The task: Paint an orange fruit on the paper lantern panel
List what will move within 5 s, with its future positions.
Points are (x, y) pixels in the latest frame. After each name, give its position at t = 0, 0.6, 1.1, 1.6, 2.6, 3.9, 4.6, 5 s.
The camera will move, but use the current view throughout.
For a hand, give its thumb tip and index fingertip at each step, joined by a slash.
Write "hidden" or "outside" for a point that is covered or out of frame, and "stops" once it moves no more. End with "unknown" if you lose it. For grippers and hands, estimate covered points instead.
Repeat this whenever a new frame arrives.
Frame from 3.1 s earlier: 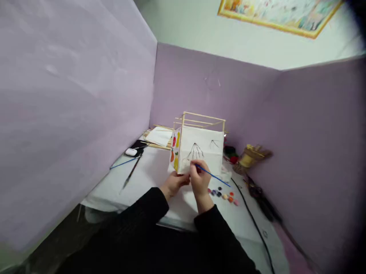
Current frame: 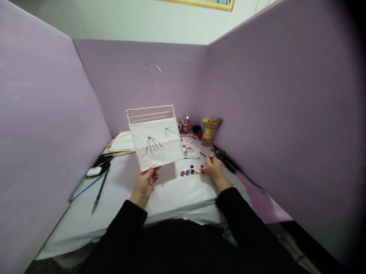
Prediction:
thin blue paintbrush: (214, 158) (227, 157) (178, 167) (174, 170) (173, 167) (172, 161) stops
left hand: (154, 167)/(156, 166) (155, 171)/(158, 172) (155, 174)/(161, 173) (157, 175)/(161, 175) stops
right hand: (207, 157)/(207, 162) (218, 155)/(215, 158) (159, 164)/(158, 164) (155, 165)/(153, 165) (157, 166)/(155, 168) (154, 164)/(157, 167) (156, 162)/(158, 165) (155, 162)/(157, 164)

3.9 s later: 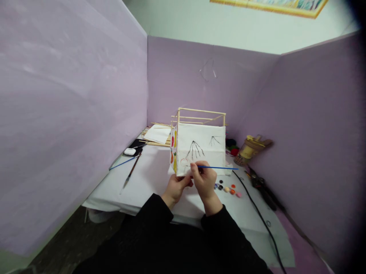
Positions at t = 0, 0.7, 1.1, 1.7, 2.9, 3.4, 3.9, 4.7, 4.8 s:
thin blue paintbrush: (213, 167) (215, 168) (214, 168) (266, 171) (250, 178) (280, 187) (215, 175) (209, 179) (209, 179)
right hand: (193, 164)/(193, 167) (196, 163)/(195, 166) (195, 162)/(194, 164) (241, 161)/(243, 164) (241, 177)/(240, 181) (265, 180)/(260, 174) (197, 169)/(194, 167) (189, 170)/(187, 170) (190, 171)/(187, 171)

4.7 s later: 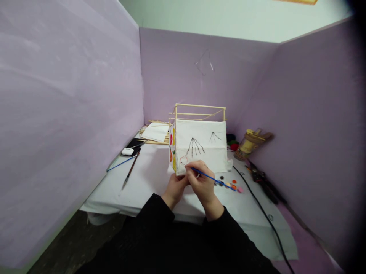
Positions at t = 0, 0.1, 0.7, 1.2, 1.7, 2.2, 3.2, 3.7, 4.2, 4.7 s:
thin blue paintbrush: (210, 177) (210, 177) (211, 178) (213, 177) (221, 176) (217, 168) (218, 169) (257, 178) (274, 177) (252, 174)
right hand: (189, 169)/(187, 169) (189, 169)/(187, 170) (190, 170)/(188, 171) (194, 170)/(191, 171) (198, 168)/(197, 169) (195, 165)/(194, 167) (197, 164)/(196, 165) (228, 165)/(227, 166) (257, 174)/(256, 174) (243, 174)/(241, 176)

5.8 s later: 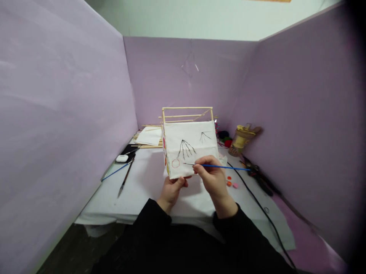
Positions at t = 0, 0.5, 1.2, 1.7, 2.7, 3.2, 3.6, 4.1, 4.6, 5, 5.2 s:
thin blue paintbrush: (218, 167) (205, 169) (206, 167) (205, 168) (207, 169) (205, 171) (204, 170) (206, 171) (207, 170) (216, 171) (254, 175)
right hand: (194, 165)/(198, 165) (185, 164)/(184, 163) (186, 163)/(185, 164) (185, 165)/(184, 165) (187, 164)/(185, 165) (185, 165)/(184, 165) (186, 165)/(184, 165) (186, 164)/(185, 165) (188, 166)/(187, 168) (195, 167)/(194, 170) (226, 163)/(229, 164)

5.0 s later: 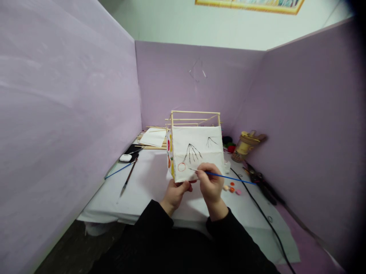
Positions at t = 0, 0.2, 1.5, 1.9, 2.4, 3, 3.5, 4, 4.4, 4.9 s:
thin blue paintbrush: (222, 176) (262, 182) (246, 178) (259, 177) (248, 178) (248, 178) (246, 179) stops
right hand: (201, 171)/(200, 173) (233, 169)/(236, 170) (240, 183)/(238, 182) (246, 183)/(246, 182) (239, 184)/(238, 183) stops

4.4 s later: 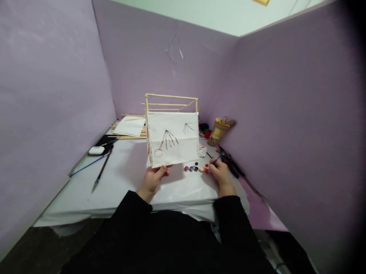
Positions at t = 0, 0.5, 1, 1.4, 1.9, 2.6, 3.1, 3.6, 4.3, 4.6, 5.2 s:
thin blue paintbrush: (216, 160) (216, 160) (218, 159) (222, 157) (237, 160) (185, 167) (182, 169) (182, 167) (181, 167) (184, 168) (184, 163)
right hand: (211, 165)/(210, 166) (211, 166)/(210, 166) (212, 165)/(210, 165) (214, 164)/(213, 163) (224, 161)/(225, 161) (169, 162)/(169, 161) (167, 163)/(166, 163) (168, 162)/(167, 160) (167, 163)/(166, 163) (168, 162)/(168, 163) (168, 160)/(169, 162)

